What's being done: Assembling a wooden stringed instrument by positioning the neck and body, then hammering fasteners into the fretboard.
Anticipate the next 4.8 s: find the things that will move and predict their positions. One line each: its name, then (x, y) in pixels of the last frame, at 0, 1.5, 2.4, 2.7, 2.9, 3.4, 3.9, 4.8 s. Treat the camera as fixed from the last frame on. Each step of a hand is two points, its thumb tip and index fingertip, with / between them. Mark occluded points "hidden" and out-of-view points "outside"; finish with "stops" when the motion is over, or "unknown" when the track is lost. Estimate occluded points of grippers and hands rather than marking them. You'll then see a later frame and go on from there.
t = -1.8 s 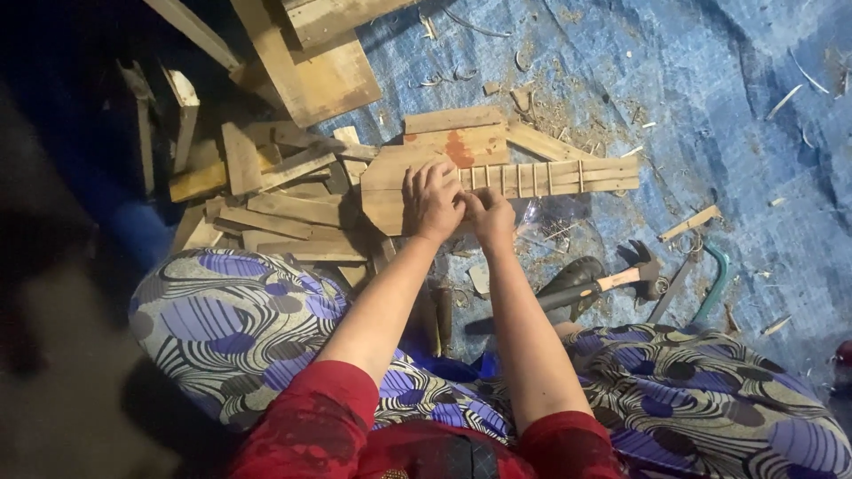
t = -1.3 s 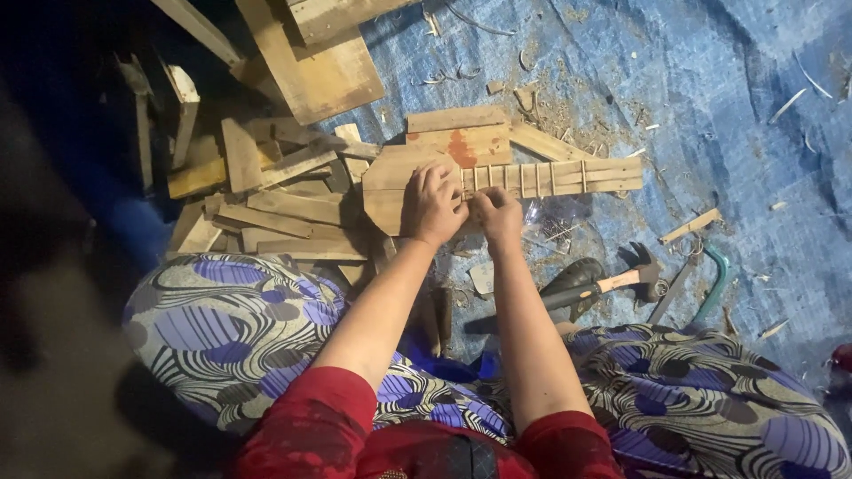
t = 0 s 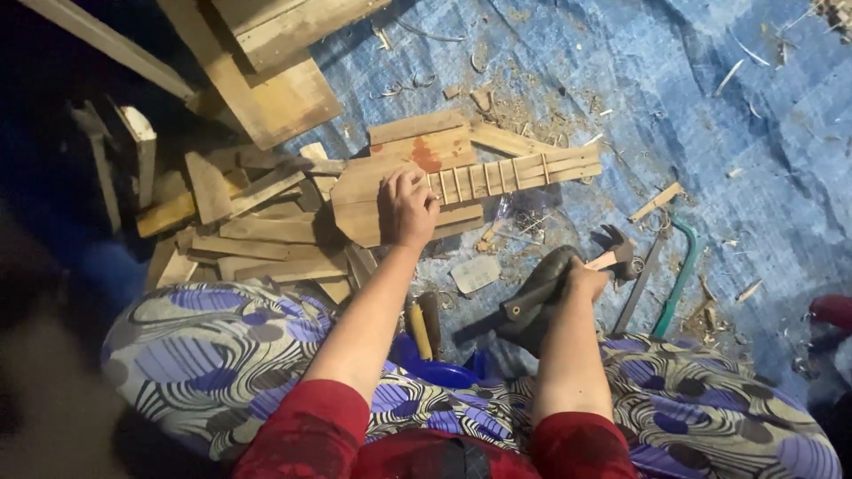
claw hammer: (586, 271) (465, 232) (463, 234) (449, 239) (445, 241) (445, 236) stops
left hand: (436, 198)/(432, 200) (432, 190)/(429, 192) (421, 191)/(416, 193) (428, 191)/(422, 191) (430, 193)/(423, 188) stops
right hand: (571, 257)/(600, 274) (470, 240)/(483, 210) (468, 240)/(480, 211) (457, 241)/(467, 212) (453, 242)/(462, 212) (456, 236)/(467, 204) (449, 238)/(457, 202) (458, 238)/(466, 201)

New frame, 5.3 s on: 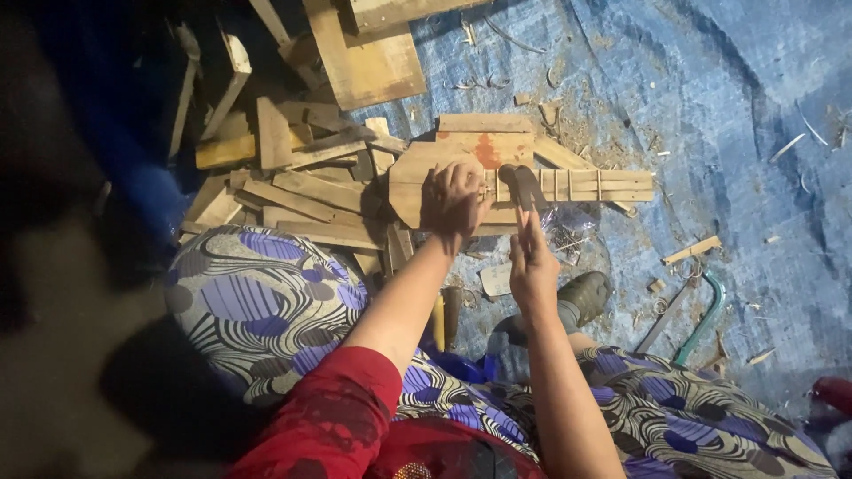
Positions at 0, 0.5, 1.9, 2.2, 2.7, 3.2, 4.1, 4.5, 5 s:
wooden guitar-shaped instrument: (505, 185) (504, 185) (507, 185) (510, 185) (515, 187) (512, 189) (482, 192) (448, 203) (443, 202)
claw hammer: (527, 232) (525, 230) (526, 235) (627, 260) (827, 427) (806, 406) (797, 367) (805, 363) (771, 366)
left hand: (490, 198)/(478, 183) (490, 188)/(482, 186) (486, 196)/(477, 188) (488, 197)/(483, 194) (527, 206)/(527, 163) (518, 205)/(529, 174) (505, 188)/(463, 174) (470, 191)/(429, 192) (426, 175)/(411, 213)
right hand: (514, 239)/(533, 208) (510, 236)/(529, 203) (515, 243)/(529, 215) (606, 261)/(623, 225) (798, 424)/(770, 447) (789, 422)/(745, 444) (755, 375)/(775, 371) (771, 374)/(788, 360) (751, 369)/(767, 347)

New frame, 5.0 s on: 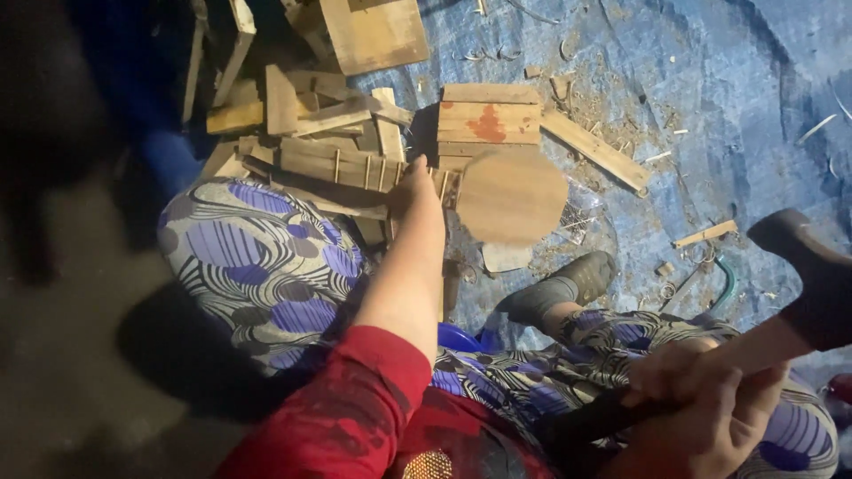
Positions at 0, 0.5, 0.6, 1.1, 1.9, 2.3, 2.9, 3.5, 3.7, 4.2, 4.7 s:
claw hammer: (748, 354) (735, 365) (727, 364) (666, 326) (634, 300) (640, 295) (649, 298) (642, 299) (646, 300) (645, 299) (640, 297)
left hand: (419, 154)/(405, 194) (416, 154)/(415, 186) (411, 156)/(421, 182) (442, 190)/(447, 180) (445, 183)/(448, 179) (448, 168)/(448, 164) (457, 160)/(456, 161) (463, 162)/(463, 167) stops
right hand: (727, 357)/(746, 334) (697, 385)/(717, 356) (696, 380)/(708, 359) (635, 340)/(645, 330) (613, 320)/(636, 261) (616, 315)/(642, 256) (625, 322)/(659, 263) (616, 323)/(653, 260) (618, 322)/(657, 260) (616, 321)/(644, 267) (612, 319)/(651, 254)

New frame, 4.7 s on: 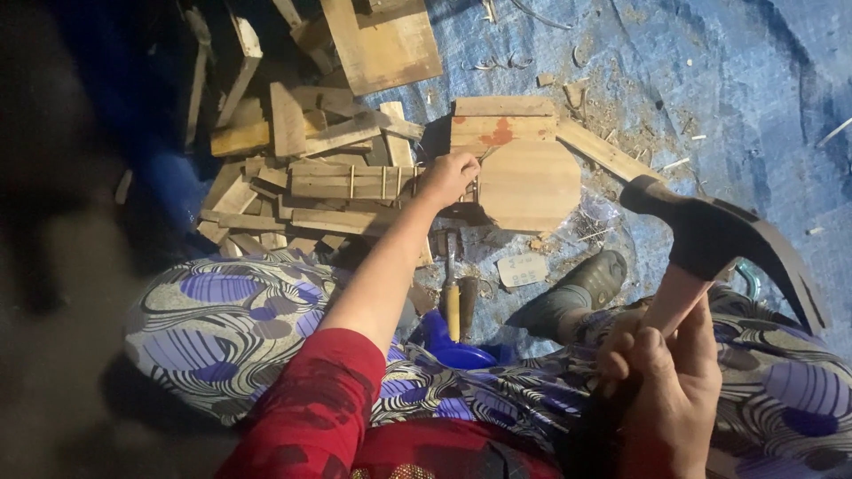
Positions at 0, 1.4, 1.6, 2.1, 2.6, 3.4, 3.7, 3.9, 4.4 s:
claw hammer: (671, 305) (529, 232) (517, 222) (508, 215) (509, 214) (514, 205) (499, 211) (506, 209) (512, 207)
right hand: (644, 328)/(680, 261) (516, 239)/(535, 212) (502, 225)/(520, 201) (497, 219)/(509, 188) (502, 217)/(513, 190) (503, 217)/(518, 179) (493, 231)/(502, 185) (495, 224)/(507, 177) (498, 220)/(515, 180)

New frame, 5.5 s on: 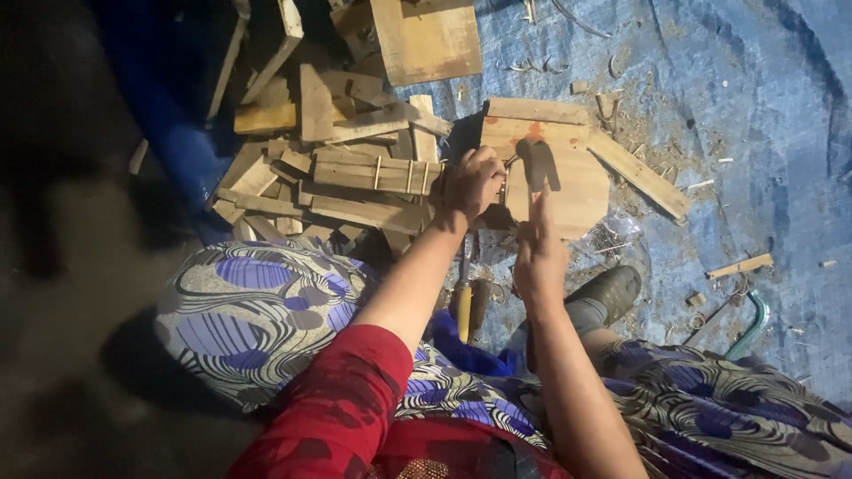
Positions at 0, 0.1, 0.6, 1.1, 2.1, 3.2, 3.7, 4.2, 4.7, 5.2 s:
right hand: (523, 228)/(546, 182) (518, 236)/(538, 193) (521, 230)/(541, 193) (539, 223)/(562, 191) (530, 226)/(554, 188) (530, 222)/(547, 191) (522, 221)/(545, 187) (532, 222)/(555, 194) (538, 222)/(558, 195) (520, 226)/(542, 189)

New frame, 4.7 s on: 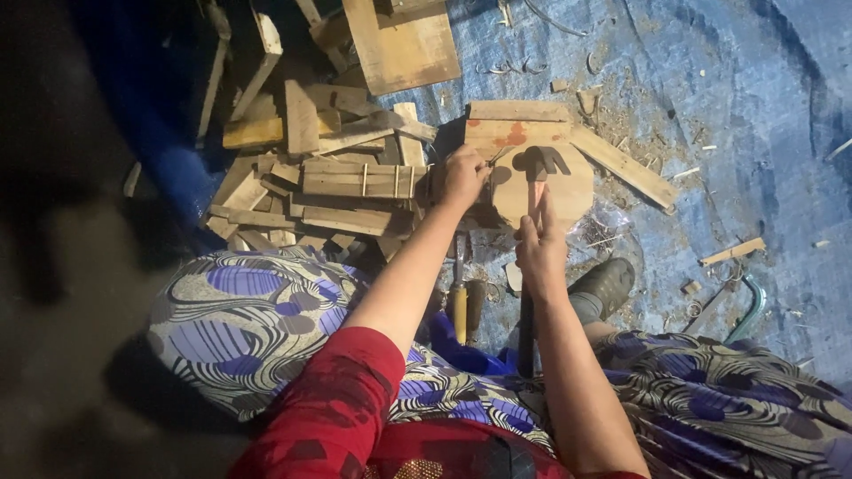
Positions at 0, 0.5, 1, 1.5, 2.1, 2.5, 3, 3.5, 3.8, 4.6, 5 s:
claw hammer: (538, 214) (522, 216) (520, 210) (531, 217) (535, 230) stops
left hand: (490, 172)/(482, 172) (494, 166)/(484, 174) (487, 169)/(479, 178) (487, 174)/(483, 171) (484, 171)/(486, 174) (486, 170)/(489, 171) (490, 167)/(495, 166) (480, 172)/(488, 170) (472, 165)/(476, 167) (487, 157)/(480, 153) (488, 164)/(491, 155)
right hand: (527, 216)/(545, 188) (508, 221)/(527, 184) (505, 222)/(526, 182) (519, 225)/(537, 191) (523, 229)/(542, 200) (521, 231)/(541, 202) (524, 229)/(543, 201) (527, 227)/(543, 202) (531, 228)/(545, 207) stops

